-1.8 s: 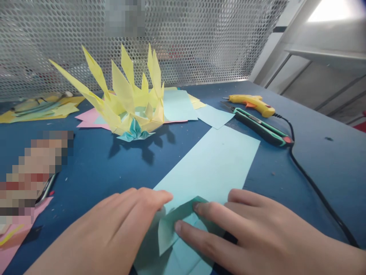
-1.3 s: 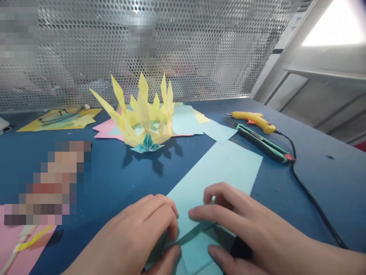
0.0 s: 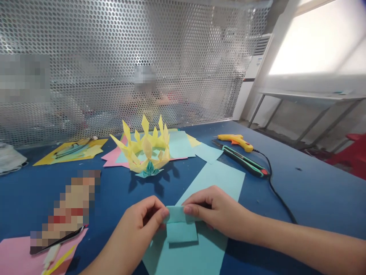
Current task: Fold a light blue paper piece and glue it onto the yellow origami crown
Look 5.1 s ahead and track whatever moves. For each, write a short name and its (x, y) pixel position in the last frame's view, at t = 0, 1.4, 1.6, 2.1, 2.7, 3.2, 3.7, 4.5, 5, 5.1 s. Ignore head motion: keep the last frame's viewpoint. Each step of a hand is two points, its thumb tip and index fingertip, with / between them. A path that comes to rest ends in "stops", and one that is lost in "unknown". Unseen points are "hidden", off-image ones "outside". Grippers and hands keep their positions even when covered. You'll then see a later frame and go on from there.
small folded light blue paper: (181, 225) (179, 244) (176, 239) (173, 222) (173, 211) (173, 205) (177, 214) (175, 219) (169, 216) (170, 217)
left hand: (171, 209)/(164, 225) (178, 232)/(165, 251) (180, 229)/(164, 250) (170, 208)/(162, 213) (169, 209)/(172, 202) (171, 210)/(168, 205) (177, 216)/(170, 198) (175, 218)/(170, 197) (171, 216)/(167, 201) (171, 214)/(166, 201)
right hand: (181, 211)/(183, 223) (180, 226)/(181, 236) (181, 226)/(182, 237) (187, 223)/(185, 229) (183, 234)/(188, 217) (186, 210)/(190, 205) (189, 217)/(183, 217) (193, 222)/(179, 228) (192, 251)/(176, 236) (189, 261)/(178, 215)

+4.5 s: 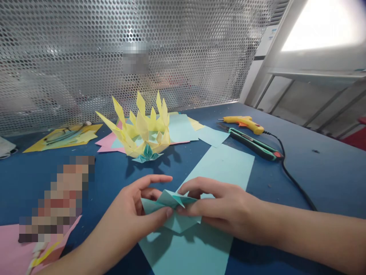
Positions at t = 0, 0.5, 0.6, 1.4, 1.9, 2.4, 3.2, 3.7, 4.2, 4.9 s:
small folded light blue paper: (176, 208) (169, 205) (170, 206) (170, 204) (174, 218) (178, 218) (178, 218) (184, 214) (192, 233) (193, 232)
left hand: (176, 207)/(170, 183) (171, 204)/(166, 187) (171, 202)/(165, 187) (177, 202)/(166, 194) (186, 225)/(181, 201) (186, 222)/(190, 210) (175, 210)/(177, 202) (166, 193)/(176, 195) (186, 221)/(182, 217) (186, 224)/(176, 233)
right hand: (198, 211)/(181, 218) (198, 246)/(178, 233) (194, 258)/(180, 206) (181, 215)/(179, 176) (179, 227)/(191, 205) (193, 220)/(195, 221) (182, 218)/(180, 204) (191, 201)/(189, 203) (196, 218)/(190, 221) (190, 214)/(177, 198)

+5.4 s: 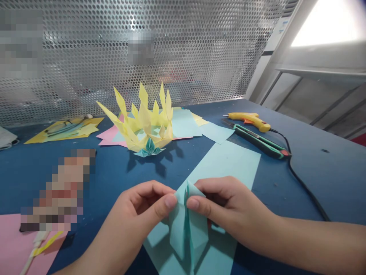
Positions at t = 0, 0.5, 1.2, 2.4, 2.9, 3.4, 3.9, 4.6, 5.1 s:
small folded light blue paper: (188, 222) (187, 194) (193, 210) (192, 198) (190, 198) (192, 205) (189, 214) (196, 205) (183, 204)
left hand: (181, 196)/(175, 208) (183, 198)/(180, 187) (190, 226)/(193, 213) (167, 208)/(179, 215) unknown
right hand: (181, 208)/(215, 215) (188, 193)/(189, 162) (190, 194)/(192, 201) (184, 190)/(184, 179) (189, 193)/(184, 180) (191, 208)/(183, 189) (180, 216)/(175, 194) (187, 213)/(188, 211) (186, 193)/(182, 199)

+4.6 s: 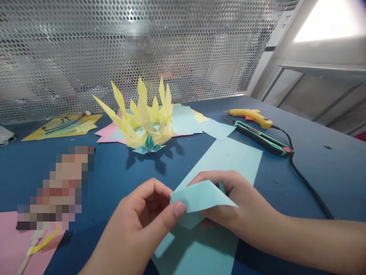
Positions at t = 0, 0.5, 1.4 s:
small folded light blue paper: (197, 202) (184, 201) (187, 210)
left hand: (186, 202)/(176, 211) (177, 192)/(164, 207) (178, 205)/(185, 200)
right hand: (188, 210)/(189, 208) (186, 190)/(182, 196) (191, 199)/(178, 198)

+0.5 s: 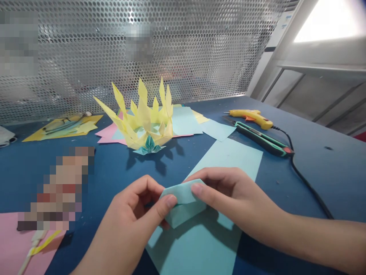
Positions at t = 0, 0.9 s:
small folded light blue paper: (184, 202) (187, 211)
left hand: (178, 193)/(164, 208) (178, 206)/(186, 201)
right hand: (187, 191)/(182, 197) (192, 200)/(179, 199)

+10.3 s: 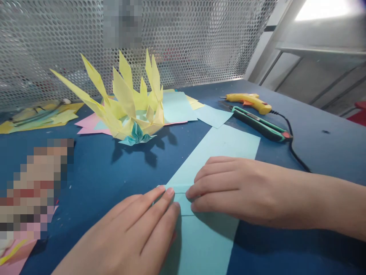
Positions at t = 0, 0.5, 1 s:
small folded light blue paper: (182, 201) (180, 204) (185, 212)
left hand: (160, 231)/(177, 212) (150, 240)/(176, 215) (178, 235)/(179, 221)
right hand: (208, 201)/(199, 217) (197, 214)/(193, 218) (201, 213)/(212, 228)

